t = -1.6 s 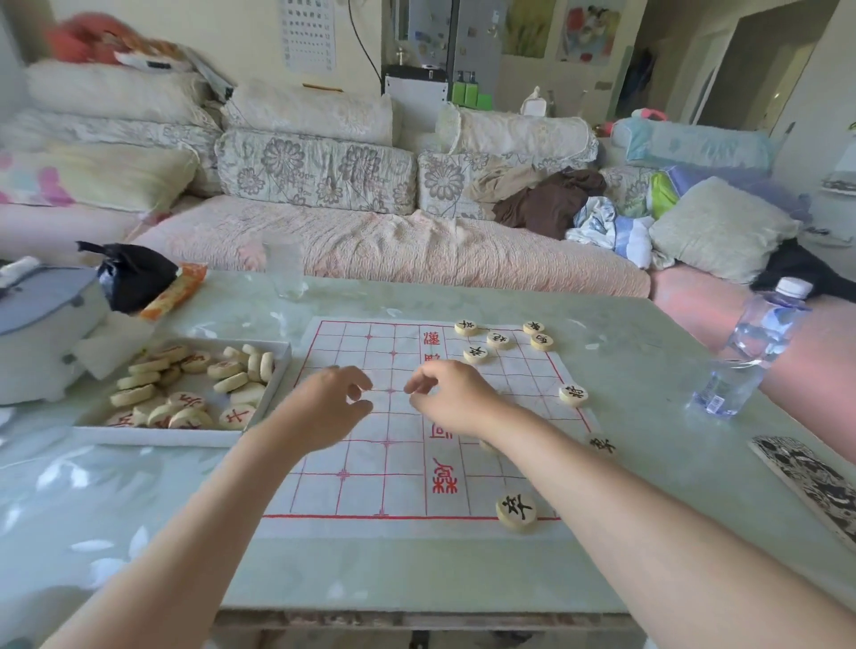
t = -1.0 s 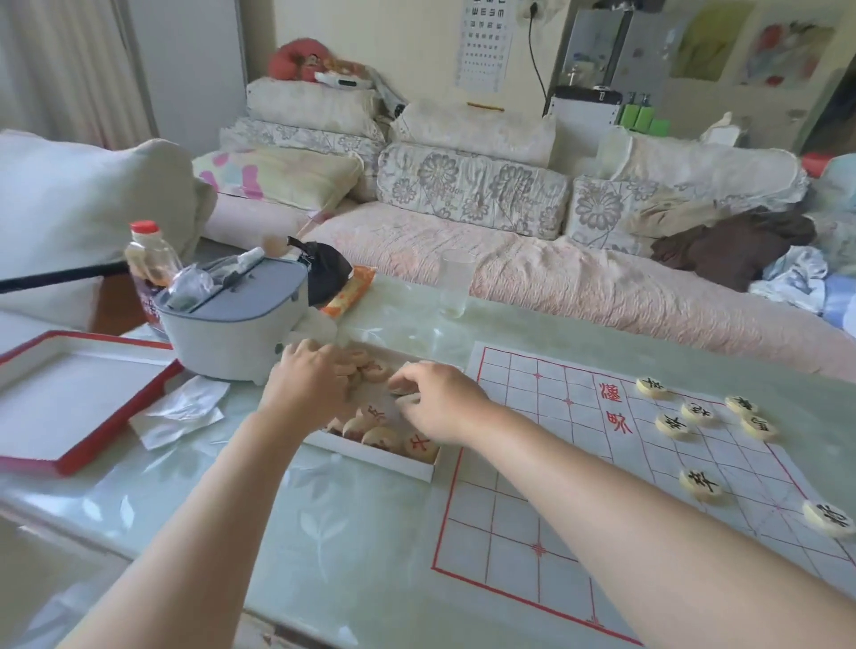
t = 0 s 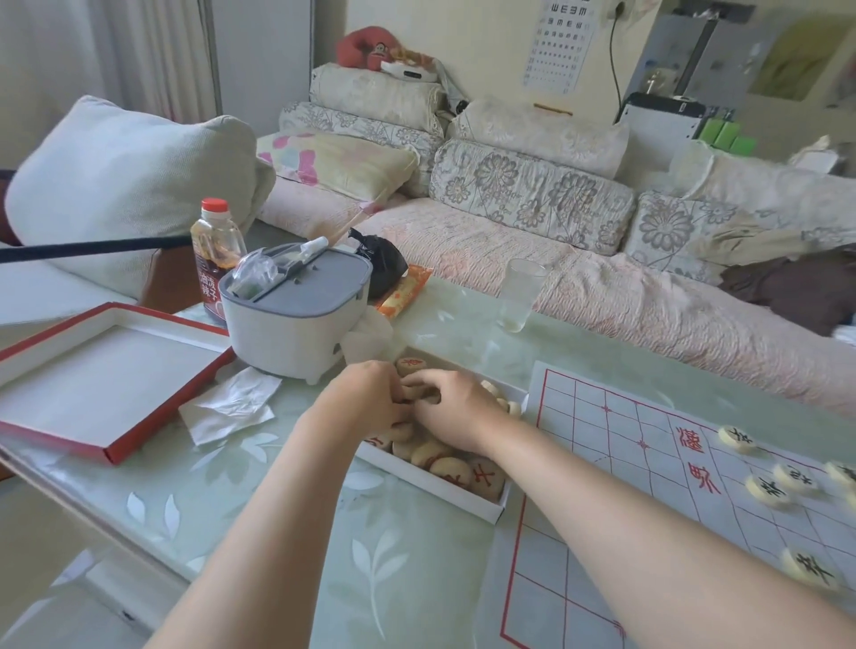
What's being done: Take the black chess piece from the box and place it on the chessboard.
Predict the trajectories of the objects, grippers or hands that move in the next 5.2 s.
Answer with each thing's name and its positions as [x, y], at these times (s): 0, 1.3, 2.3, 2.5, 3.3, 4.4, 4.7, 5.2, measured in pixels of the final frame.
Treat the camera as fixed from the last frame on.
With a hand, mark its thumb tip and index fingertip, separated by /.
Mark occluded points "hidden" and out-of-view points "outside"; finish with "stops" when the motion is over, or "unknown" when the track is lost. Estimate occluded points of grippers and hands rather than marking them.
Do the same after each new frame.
black advisor chess piece: hidden [608, 437] outside outside outside outside stops
black elephant chess piece: hidden [542, 424] hidden hidden [759, 599] stops
black horse chess piece: hidden hidden [777, 604] [772, 597] [850, 563] outside outside outside
left hand: [410, 404]/[400, 403] [556, 422]/[544, 394] [807, 611]/[814, 562] [832, 625]/[816, 575] outside outside outside outside
right hand: [412, 399]/[399, 382] [596, 462]/[599, 435] outside outside/[855, 550] outside outside outside outside

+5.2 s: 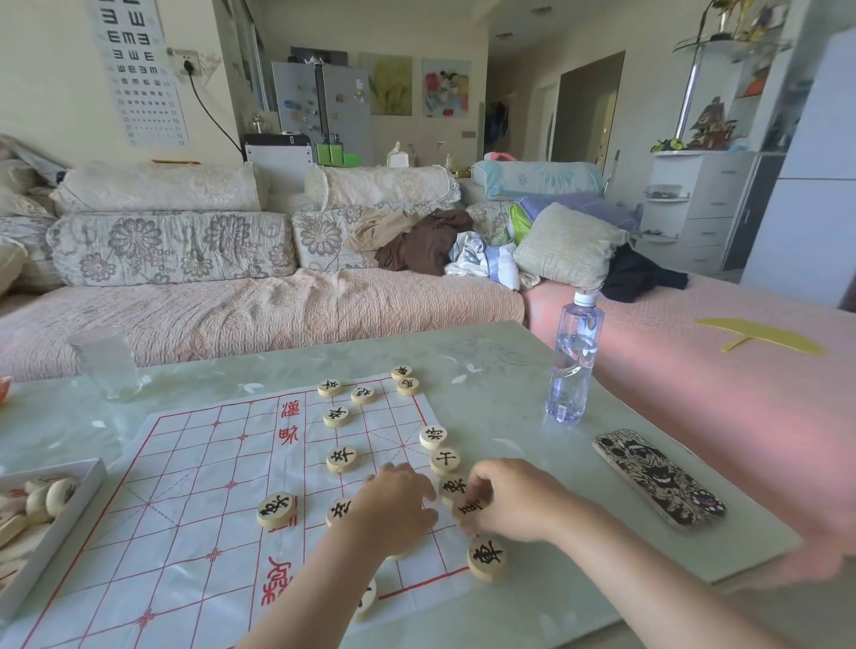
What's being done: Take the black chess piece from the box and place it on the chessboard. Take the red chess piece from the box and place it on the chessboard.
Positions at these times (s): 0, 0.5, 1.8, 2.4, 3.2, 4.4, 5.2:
black elephant chess piece: [277, 510] [277, 510] [368, 412] [415, 401] stops
left hand: [435, 501]/[438, 486] [367, 472]/[375, 454] [305, 448]/[320, 430] [301, 459]/[311, 437] [87, 499]/[101, 471] outside/[26, 504] outside
right hand: [459, 529]/[472, 503] [394, 482]/[390, 476] [360, 420]/[366, 398] [409, 401]/[418, 391] [142, 472]/[139, 466] [12, 538]/[10, 511] outside

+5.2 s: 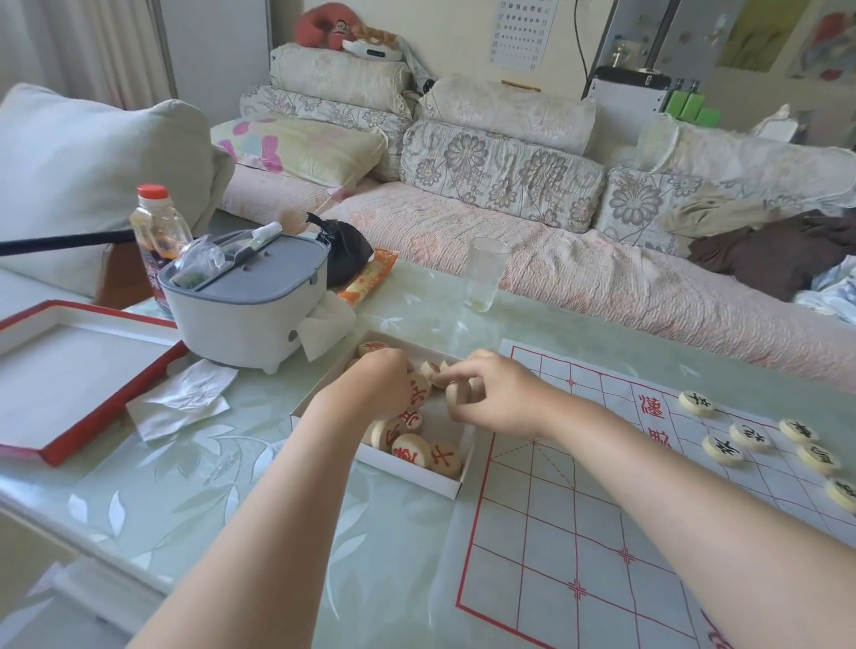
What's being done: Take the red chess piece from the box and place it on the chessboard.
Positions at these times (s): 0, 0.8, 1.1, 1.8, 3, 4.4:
red soldier chess piece: [457, 393] [506, 409] [575, 439] [572, 383] hidden [601, 372]
red cannon chess piece: [416, 388] [460, 396] [507, 425] [517, 414] [558, 364] hidden
left hand: [401, 382]/[403, 374] [443, 385]/[465, 373] [494, 402]/[516, 399] [512, 400]/[516, 393] [445, 390]/[483, 376] [475, 350]/[467, 354]
right hand: [453, 396]/[430, 384] [493, 423]/[497, 398] [568, 449]/[576, 435] [562, 377]/[575, 381] [545, 365]/[559, 364] [503, 372]/[501, 343]

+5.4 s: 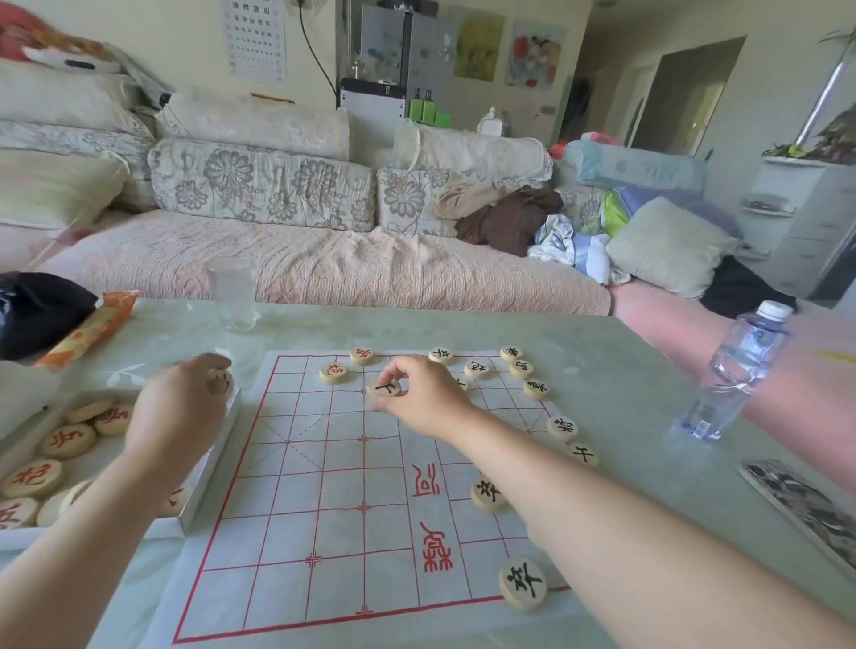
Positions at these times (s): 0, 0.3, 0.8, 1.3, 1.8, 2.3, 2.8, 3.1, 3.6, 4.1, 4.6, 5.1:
black advisor chess piece: [388, 389] [449, 385] [556, 396] [551, 400] stops
red general chess piece: [218, 384] [386, 377] [475, 392] [482, 396] [472, 399] [356, 420] [262, 424] [248, 439] stops
red advisor chess piece: [171, 499] [171, 499] [171, 499] [171, 499] [171, 499] [171, 499] [171, 499] [171, 499] [173, 486] [223, 391] [256, 404] hidden
red chariot chess piece: [119, 509] [119, 509] [119, 509] [119, 509] [119, 509] [119, 509] [119, 509] [119, 509] [130, 500] [140, 463] [177, 435] [164, 405]
left hand: [211, 382]/[230, 366] [380, 367]/[403, 362] [480, 407]/[486, 378] [494, 406]/[494, 376] [474, 396]/[471, 387] [343, 424]/[340, 418] [140, 439]/[177, 419] [102, 447]/[135, 440] [128, 490]/[142, 479] [126, 448]/[125, 445] [154, 419]/[170, 411] [156, 389]/[149, 391]
right hand: [371, 403]/[383, 387] [436, 392]/[444, 384] [543, 399]/[558, 393] [540, 379]/[542, 391] [478, 387]/[475, 382] [339, 441]/[348, 405] [237, 429]/[258, 417] [223, 441]/[241, 436] [136, 510]/[159, 492] [203, 405]/[213, 388] [243, 407]/[257, 403] [147, 429]/[159, 397]

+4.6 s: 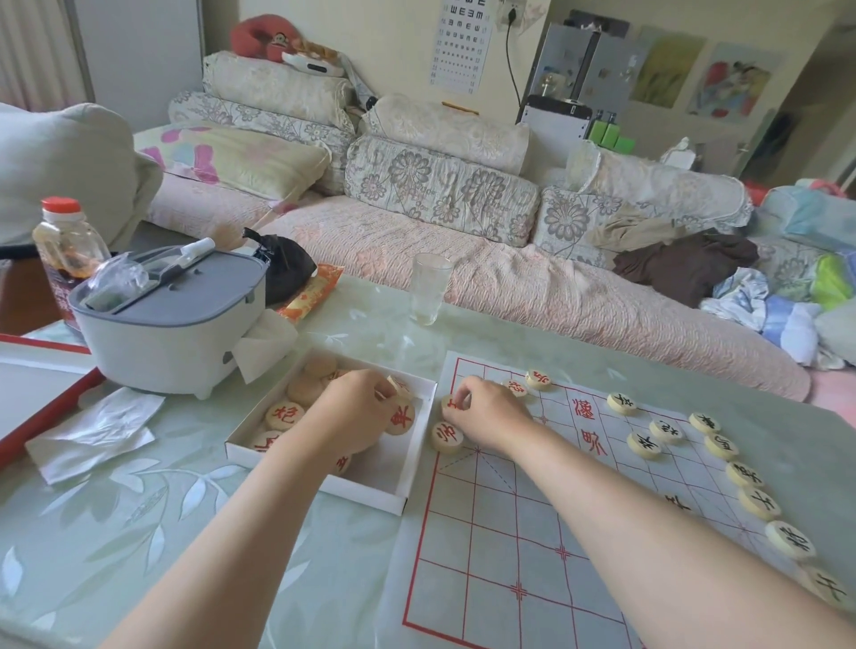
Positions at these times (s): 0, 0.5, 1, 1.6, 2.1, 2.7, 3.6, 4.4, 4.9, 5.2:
red chariot chess piece: [399, 416] [401, 388] [429, 379] [459, 351] [459, 354] stops
red soldier chess piece: [354, 438] [354, 438] hidden hidden [377, 424] [466, 432] hidden [546, 416] stops
red advisor chess piece: hidden hidden hidden hidden hidden hidden hidden [381, 377] [343, 374] [350, 380]
left hand: [387, 396]/[395, 392] [397, 371]/[388, 370] [359, 420]/[361, 412] [360, 426]/[360, 415] [379, 404]/[392, 399] [478, 421]/[466, 423] [378, 396]/[398, 380] [362, 373]/[356, 347] [344, 384]/[350, 346] [348, 391]/[351, 353]
right hand: [447, 405]/[456, 404] [389, 407]/[401, 379] [417, 389]/[431, 377] [452, 350]/[462, 352] [431, 361]/[420, 353] [461, 451]/[467, 429] [527, 398]/[524, 397] [400, 377]/[377, 363] [389, 396]/[378, 368] [380, 408]/[381, 383]

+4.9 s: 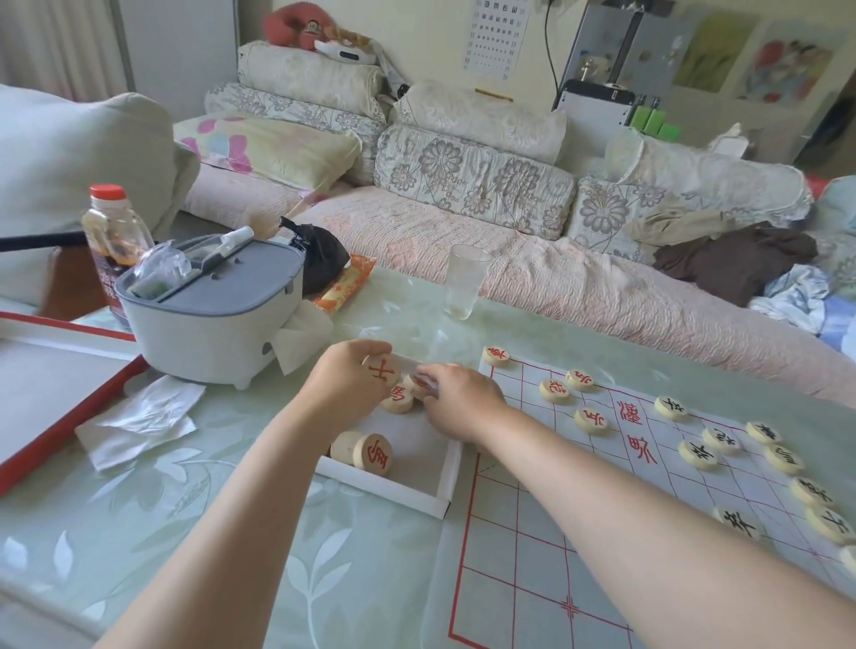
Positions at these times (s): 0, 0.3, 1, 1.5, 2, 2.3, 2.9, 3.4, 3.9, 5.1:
red advisor chess piece: [381, 369] [388, 375] [550, 468] [574, 528] [582, 527] [569, 516] [482, 468] stops
red elephant chess piece: [420, 384] [424, 391] [634, 449] [646, 510] hidden hidden hidden [580, 500] [480, 506] [477, 526]
red horse chess piece: [374, 454] [374, 454] [374, 454] [374, 454] [374, 454] hidden hidden hidden [390, 448] [469, 573]
left hand: [385, 380]/[391, 340] [388, 387]/[391, 347] [579, 501]/[570, 453] [604, 555]/[609, 495] [566, 534]/[576, 484] [469, 472]/[476, 428] [443, 454]/[447, 437] [383, 452]/[388, 450] [366, 444]/[396, 423] [365, 452]/[361, 463]
right hand: [428, 394]/[416, 364] [420, 405]/[420, 379] [623, 469]/[635, 451] [632, 525]/[648, 499] [587, 538]/[583, 522] [565, 529]/[559, 513] [534, 463]/[525, 462] [573, 500]/[575, 478] [457, 502]/[478, 505] [464, 608]/[479, 561]

